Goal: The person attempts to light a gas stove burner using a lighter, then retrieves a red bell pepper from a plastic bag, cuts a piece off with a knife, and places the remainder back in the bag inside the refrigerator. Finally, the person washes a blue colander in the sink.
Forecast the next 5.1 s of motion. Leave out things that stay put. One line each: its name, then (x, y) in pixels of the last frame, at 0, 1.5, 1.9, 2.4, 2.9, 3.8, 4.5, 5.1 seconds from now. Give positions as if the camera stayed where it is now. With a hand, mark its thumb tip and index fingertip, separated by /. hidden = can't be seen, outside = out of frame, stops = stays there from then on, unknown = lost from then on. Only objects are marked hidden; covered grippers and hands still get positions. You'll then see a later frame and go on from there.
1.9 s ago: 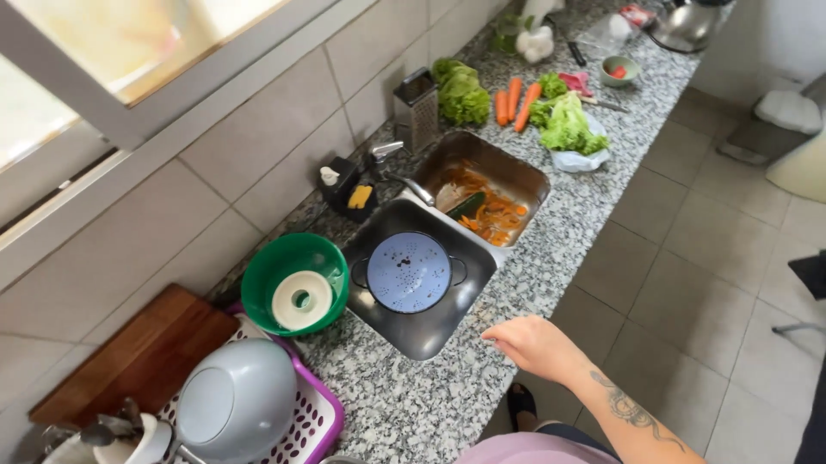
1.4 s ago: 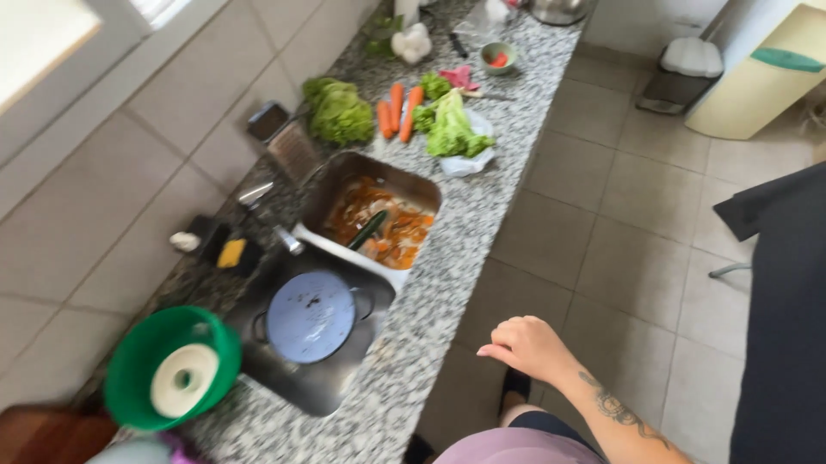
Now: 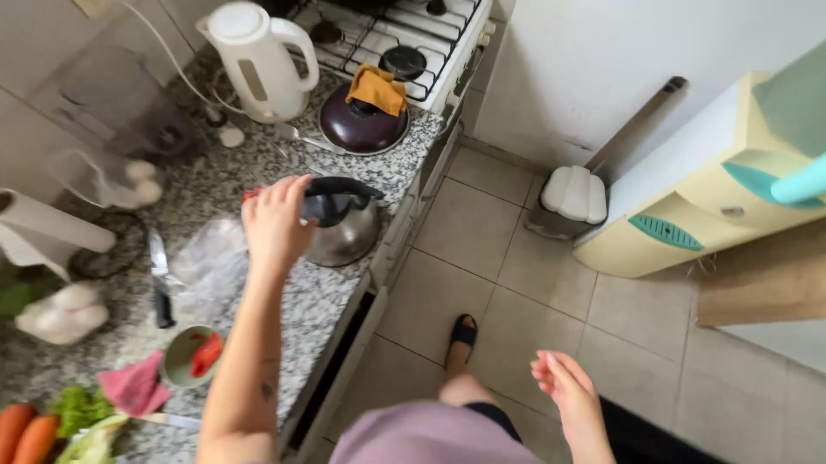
steel kettle with black handle: (338, 222) outside stops
white electric kettle: (261, 62) (261, 62) (261, 62) (261, 62) (261, 62) (230, 69) (208, 93) (208, 93)
thin metal wire rack: (316, 28) (316, 28) (316, 28) (317, 36) (319, 45) stops
left hand: (313, 225)/(305, 181) outside (339, 39)/(327, 46) (332, 52)/(324, 56) (338, 2)/outside (251, 123)/(236, 133) (246, 130)/(234, 141) (419, 205)/(411, 213)
right hand: (551, 358)/(541, 354) outside outside outside outside (272, 46)/(262, 31) (247, 29)/(223, 5) (436, 51)/(417, 55)

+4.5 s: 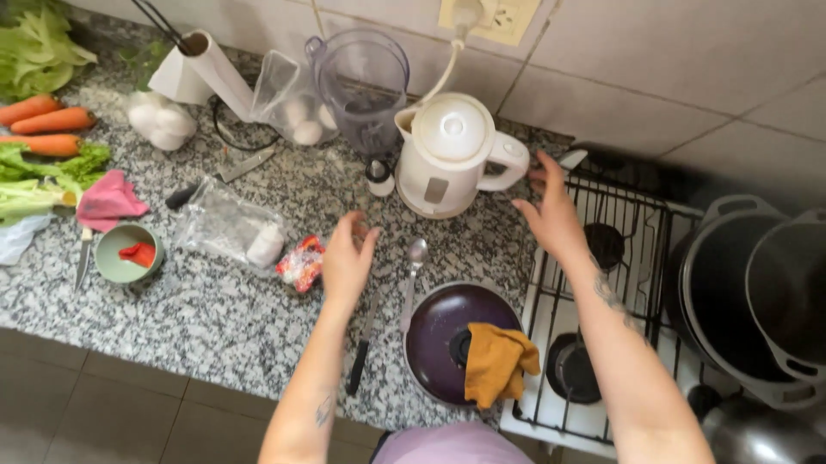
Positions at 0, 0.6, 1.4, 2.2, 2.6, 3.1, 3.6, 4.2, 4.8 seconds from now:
white cutlery drawer: hidden hidden (382, 422) outside outside hidden hidden hidden hidden
purple lighter: hidden hidden hidden outside outside outside (661, 435) (655, 413) (641, 422)
thin metal wire rack: (587, 251) (587, 251) (587, 251) (587, 251) (587, 251) (587, 251) (603, 235) (599, 239) (596, 238)
left hand: (378, 235)/(364, 221) (401, 410)/(398, 394) outside/(394, 457) outside outside (547, 410)/(540, 390) (594, 271)/(575, 234) (586, 279)/(564, 239) (592, 282)/(570, 242)
right hand: (517, 199)/(542, 161) (580, 463)/(568, 430) outside outside outside outside (664, 444)/(655, 442) (661, 421)/(648, 414) (644, 428)/(635, 426)

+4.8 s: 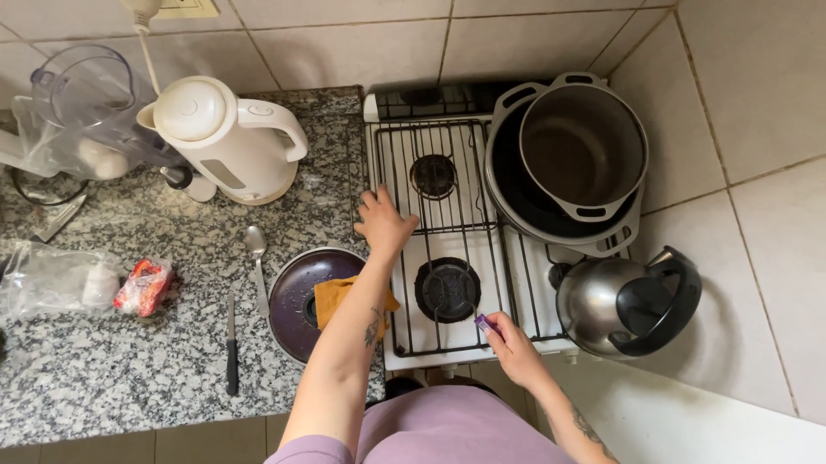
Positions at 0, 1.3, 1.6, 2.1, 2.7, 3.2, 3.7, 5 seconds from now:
purple lighter: (485, 325) (488, 270) (479, 256) (486, 261) (490, 250) (458, 260) (467, 250) (465, 263)
left hand: (413, 218)/(382, 188) (379, 192)/(400, 156) (378, 174)/(405, 147) (384, 165)/(403, 139) (381, 164)/(401, 136) (386, 164)/(394, 136) (368, 198)/(355, 179) (362, 211)/(350, 192)
right hand: (486, 329)/(485, 331) (469, 261)/(479, 266) (461, 250)/(471, 253) (463, 259)/(476, 256) (466, 250)/(478, 250) (449, 261)/(459, 256) (473, 255)/(468, 247) (472, 267)/(466, 261)

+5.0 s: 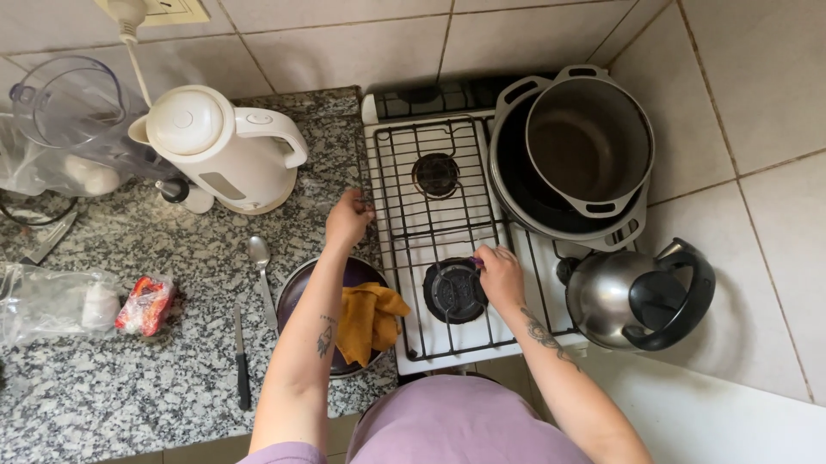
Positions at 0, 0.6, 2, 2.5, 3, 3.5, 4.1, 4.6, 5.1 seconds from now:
purple lighter: (476, 262) (477, 265) (493, 156) (461, 194) outside outside (458, 150) hidden hidden
left hand: (371, 214)/(357, 196) (363, 211)/(353, 196) (469, 372)/(466, 378) (459, 372)/(467, 373) outside outside/(454, 461) (463, 377)/(473, 375) (457, 371)/(476, 374) (459, 371)/(477, 373)
right hand: (484, 265)/(477, 260) (479, 271)/(476, 261) (494, 167)/(487, 156) (456, 208)/(454, 194) outside outside (459, 160)/(470, 144) (429, 153)/(454, 156) (421, 153)/(456, 154)

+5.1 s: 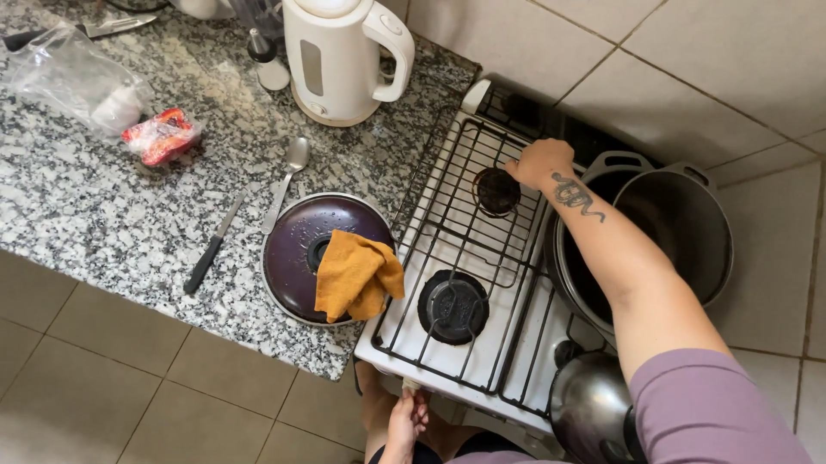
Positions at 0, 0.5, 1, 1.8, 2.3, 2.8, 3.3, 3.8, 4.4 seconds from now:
purple lighter: hidden hidden hidden hidden hidden (506, 179) (499, 186) (491, 194) (496, 211)
right hand: (503, 162)/(536, 181) (507, 167)/(531, 183) (510, 161)/(534, 183) (504, 168)/(535, 185) (510, 168)/(531, 187) (513, 166)/(532, 181) (508, 166)/(536, 185) (492, 216)/(498, 195) (503, 232)/(506, 218)

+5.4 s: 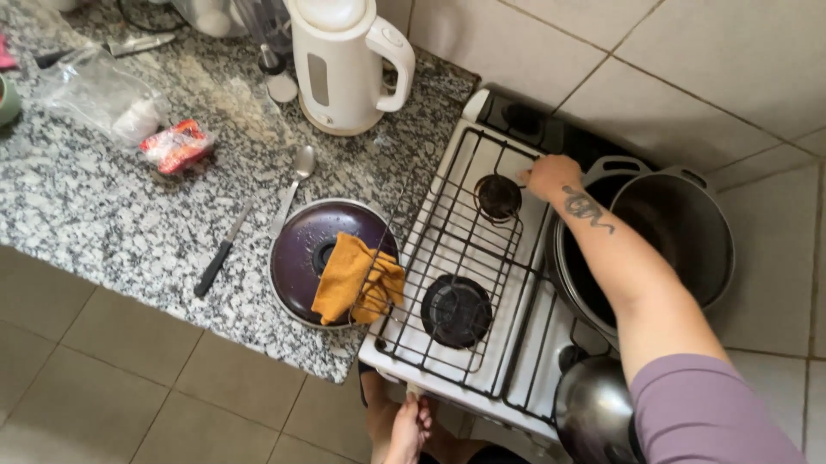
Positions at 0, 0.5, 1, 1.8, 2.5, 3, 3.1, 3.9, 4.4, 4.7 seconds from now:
purple lighter: hidden hidden hidden (560, 159) (547, 172) (534, 172) (533, 173) (416, 282) (437, 280) (480, 258)
orange cloth: (356, 280) (356, 280) (356, 280) (356, 280) (356, 280) (356, 280) (356, 280) (358, 288) (298, 458) (440, 422)
left hand: (409, 390)/(424, 404) (409, 393)/(424, 404) (407, 391)/(422, 403) (438, 408)/(436, 403) (440, 399)/(446, 409) (441, 404)/(452, 414) (417, 421)/(429, 425) (330, 267)/(322, 258) (321, 445)/(315, 430) (448, 419)/(439, 415)
right hand: (519, 174)/(542, 187) (508, 175)/(538, 187) (510, 179)/(540, 188) (539, 177)/(579, 158) (542, 178)/(566, 180) (528, 179)/(551, 180) (532, 181)/(556, 179) (434, 311)/(430, 286) (450, 310)/(452, 287) (484, 284)/(495, 266)

